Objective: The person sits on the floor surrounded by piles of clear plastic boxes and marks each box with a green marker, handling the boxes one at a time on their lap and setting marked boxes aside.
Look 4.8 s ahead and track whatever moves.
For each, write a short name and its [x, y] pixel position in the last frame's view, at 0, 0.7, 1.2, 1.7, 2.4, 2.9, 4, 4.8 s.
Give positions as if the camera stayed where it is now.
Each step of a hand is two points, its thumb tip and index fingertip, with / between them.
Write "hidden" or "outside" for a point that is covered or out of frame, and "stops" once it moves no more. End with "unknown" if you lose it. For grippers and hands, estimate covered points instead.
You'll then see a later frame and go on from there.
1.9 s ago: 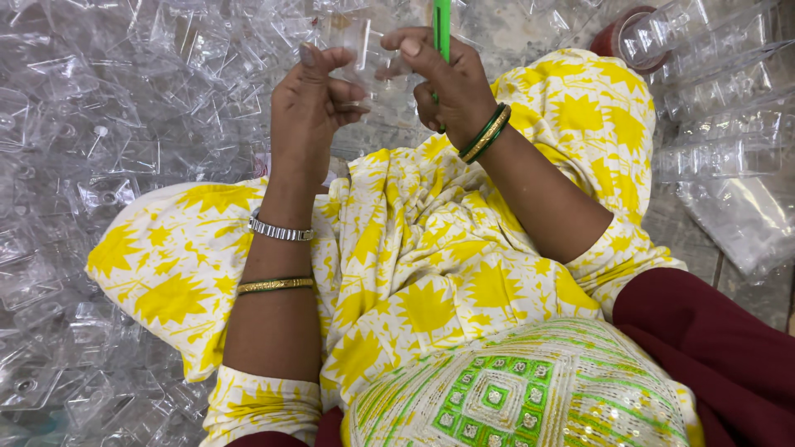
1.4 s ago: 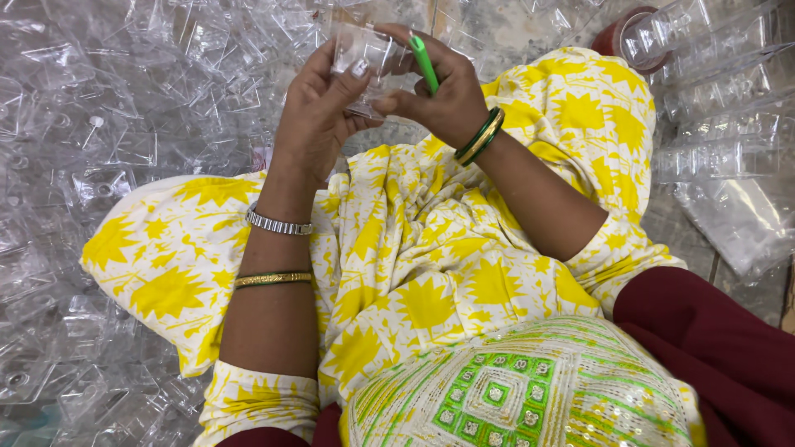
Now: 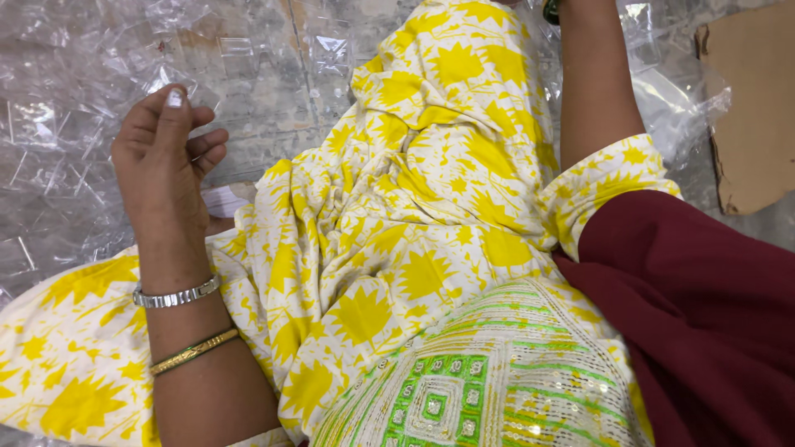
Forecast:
green marker-like cutter: hidden [240, 61] [287, 24] [309, 17] [282, 61] [264, 71] [315, 68] [332, 48]
clear plastic box: hidden hidden [222, 87] [219, 75] [198, 102] [217, 104] [197, 85] [179, 100]
left hand: [182, 102]/[184, 93] [187, 97]/[172, 83] [174, 82]/[210, 83] [170, 74]/[224, 66] [113, 85]/[186, 73] [136, 86]/[202, 80] [164, 84]/[187, 93] [163, 90]/[158, 89]

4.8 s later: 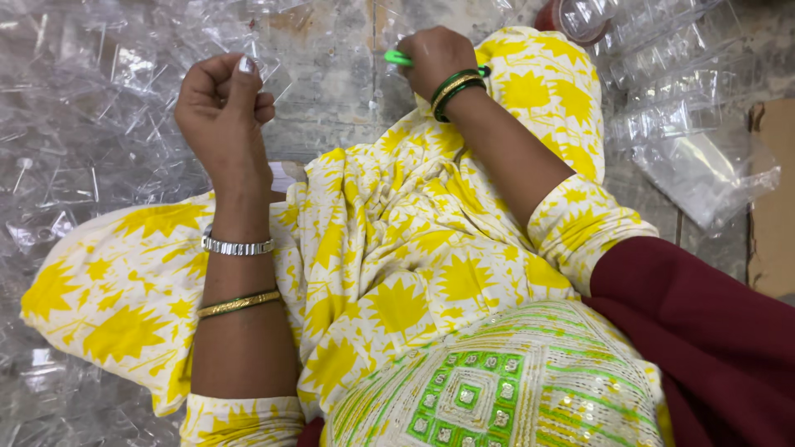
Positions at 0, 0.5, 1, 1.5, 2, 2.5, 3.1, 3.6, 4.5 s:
green marker-like cutter: [399, 57] [314, 44] [353, 50] [374, 81] [339, 94] [341, 108] [337, 107] [334, 106] [372, 75]
clear plastic box: hidden hidden [318, 46] [309, 66] [285, 85] [294, 95] [288, 94] [273, 68] hidden
left hand: [247, 65]/[242, 64] [226, 59]/[177, 35] [252, 52]/[216, 35] [269, 44]/[255, 25] [280, 43]/[253, 48] [298, 47]/[268, 61] [273, 46]/[248, 52] [241, 43]/[236, 53] [259, 44]/[275, 57]
right hand: [407, 62]/[406, 60] [311, 50]/[304, 19] [344, 79]/[357, 35] [341, 52]/[321, 67] [319, 144]/[353, 99] [314, 143]/[363, 118] [308, 147]/[353, 118] [304, 111]/[347, 118] [331, 73]/[331, 48]

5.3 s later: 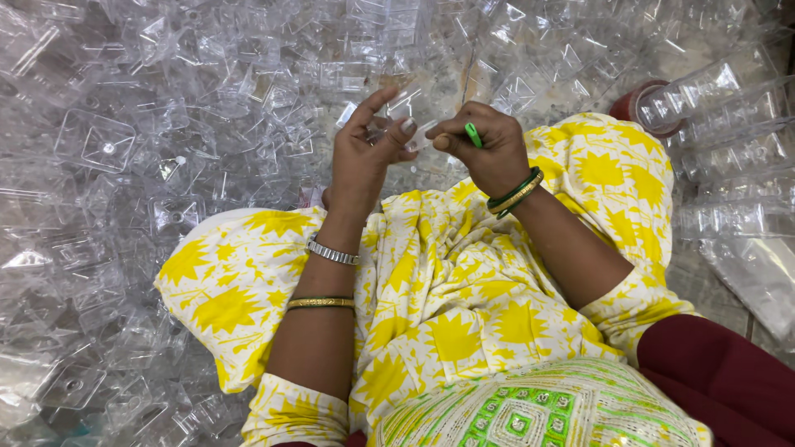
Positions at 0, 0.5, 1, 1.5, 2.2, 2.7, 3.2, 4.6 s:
green marker-like cutter: [473, 134] [449, 131] [450, 131] [441, 136] [449, 135] [525, 90] [428, 106] [466, 129]
clear plastic box: [407, 118] [397, 125] [401, 130] [396, 130] [394, 122] hidden hidden hidden
left hand: [408, 124]/[394, 90] [397, 129]/[387, 99] [396, 138]/[389, 111] [389, 141]/[379, 109] [392, 134]/[372, 102] [366, 124]/[352, 109] [349, 114]/[320, 97] [392, 123]/[393, 118]
right hand: [434, 144]/[432, 134] [431, 136]/[448, 135] [425, 138]/[448, 145] [417, 145]/[441, 149] [427, 138]/[425, 119] [524, 90]/[530, 89] [430, 107]/[426, 79] [431, 138]/[422, 130]

